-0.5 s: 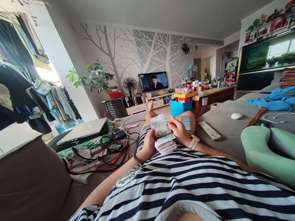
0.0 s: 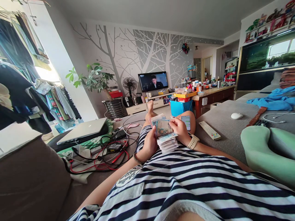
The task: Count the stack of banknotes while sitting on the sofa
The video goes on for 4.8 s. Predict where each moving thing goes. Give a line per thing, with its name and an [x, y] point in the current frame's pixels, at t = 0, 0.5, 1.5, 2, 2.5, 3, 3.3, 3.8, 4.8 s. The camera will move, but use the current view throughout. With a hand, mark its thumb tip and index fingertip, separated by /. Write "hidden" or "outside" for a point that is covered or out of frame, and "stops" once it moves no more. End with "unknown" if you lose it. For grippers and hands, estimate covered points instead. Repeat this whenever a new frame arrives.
left hand: [157, 126]/[161, 125] [156, 127]/[160, 125] [157, 128]/[160, 127] [156, 128]/[158, 130] [156, 128]/[160, 125] stops

